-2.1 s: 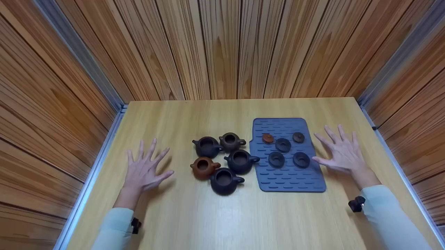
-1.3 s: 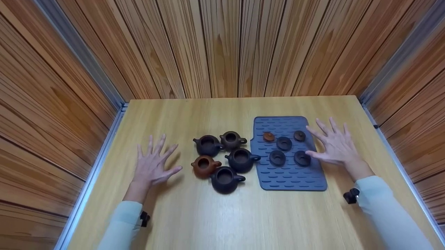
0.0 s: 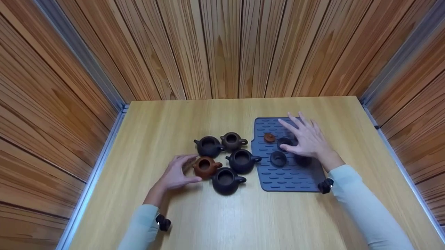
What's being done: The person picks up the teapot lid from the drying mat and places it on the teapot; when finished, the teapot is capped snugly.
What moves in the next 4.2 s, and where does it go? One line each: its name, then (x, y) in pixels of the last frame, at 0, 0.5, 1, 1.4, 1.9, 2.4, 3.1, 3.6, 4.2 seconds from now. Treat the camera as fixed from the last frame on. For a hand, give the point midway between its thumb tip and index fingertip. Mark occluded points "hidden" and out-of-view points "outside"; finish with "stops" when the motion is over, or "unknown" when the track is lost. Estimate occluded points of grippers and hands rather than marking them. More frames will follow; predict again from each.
right hand: (283, 134) (278, 129) (276, 129) (275, 131) (273, 136) (272, 138) (272, 138) (270, 137) (269, 136)

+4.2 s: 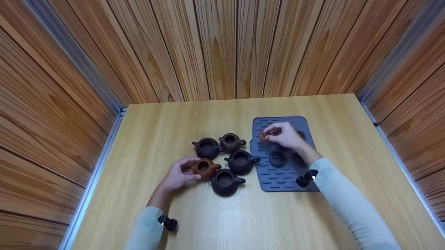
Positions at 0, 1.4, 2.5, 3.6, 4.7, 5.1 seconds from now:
small reddish-orange clay teapot lid: (264, 137) (223, 148) (204, 165) stops
left hand: (203, 168) (204, 168) (203, 168) (204, 168) (202, 168) (196, 157)
right hand: (267, 136) (227, 149) (208, 163) (207, 166) stops

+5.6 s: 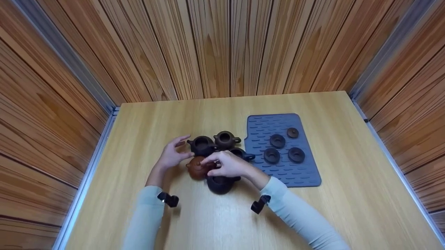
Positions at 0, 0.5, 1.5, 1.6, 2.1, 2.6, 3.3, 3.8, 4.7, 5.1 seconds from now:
right hand: (208, 169) (208, 171) (224, 161) (227, 158) (244, 147) (264, 136) (278, 135) (281, 138) stops

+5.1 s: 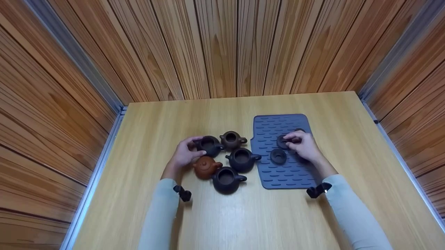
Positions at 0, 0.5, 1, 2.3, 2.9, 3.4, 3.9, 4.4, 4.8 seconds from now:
black clay teapot lid: (284, 142) (284, 140) (284, 139) (258, 132) (240, 133) (226, 135) (214, 137) stops
right hand: (288, 141) (289, 140) (287, 138) (262, 131) (243, 133) (229, 136) (217, 137) stops

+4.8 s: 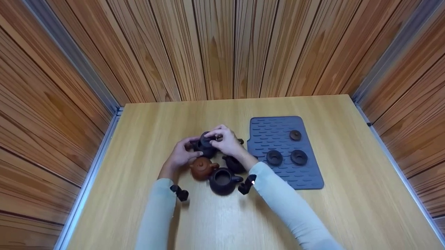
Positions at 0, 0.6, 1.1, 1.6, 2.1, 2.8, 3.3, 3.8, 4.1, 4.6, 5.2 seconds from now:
left hand: (204, 146) (204, 146) (204, 146) (204, 146) (204, 145) (204, 145) (204, 145) (204, 146) (206, 143) (215, 135) (229, 137)
right hand: (211, 140) (209, 144) (208, 143) (207, 144) (207, 144) (209, 145) (215, 145) (227, 142) (234, 140) (246, 138) (262, 137)

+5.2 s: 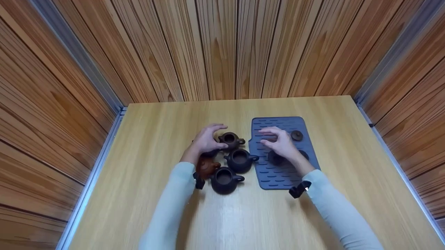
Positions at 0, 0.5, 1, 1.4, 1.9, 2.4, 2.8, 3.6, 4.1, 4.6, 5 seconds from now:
small dark brown clay teapot lid: (297, 135) (297, 135) (297, 135) (297, 135) (297, 135) (296, 136) (296, 136) (297, 136) (292, 135) (283, 134) (273, 134)
right hand: (264, 137) (280, 133) (290, 127) (296, 128) (299, 130) (300, 132) (299, 134) (299, 133) (295, 134) (285, 134) (275, 133)

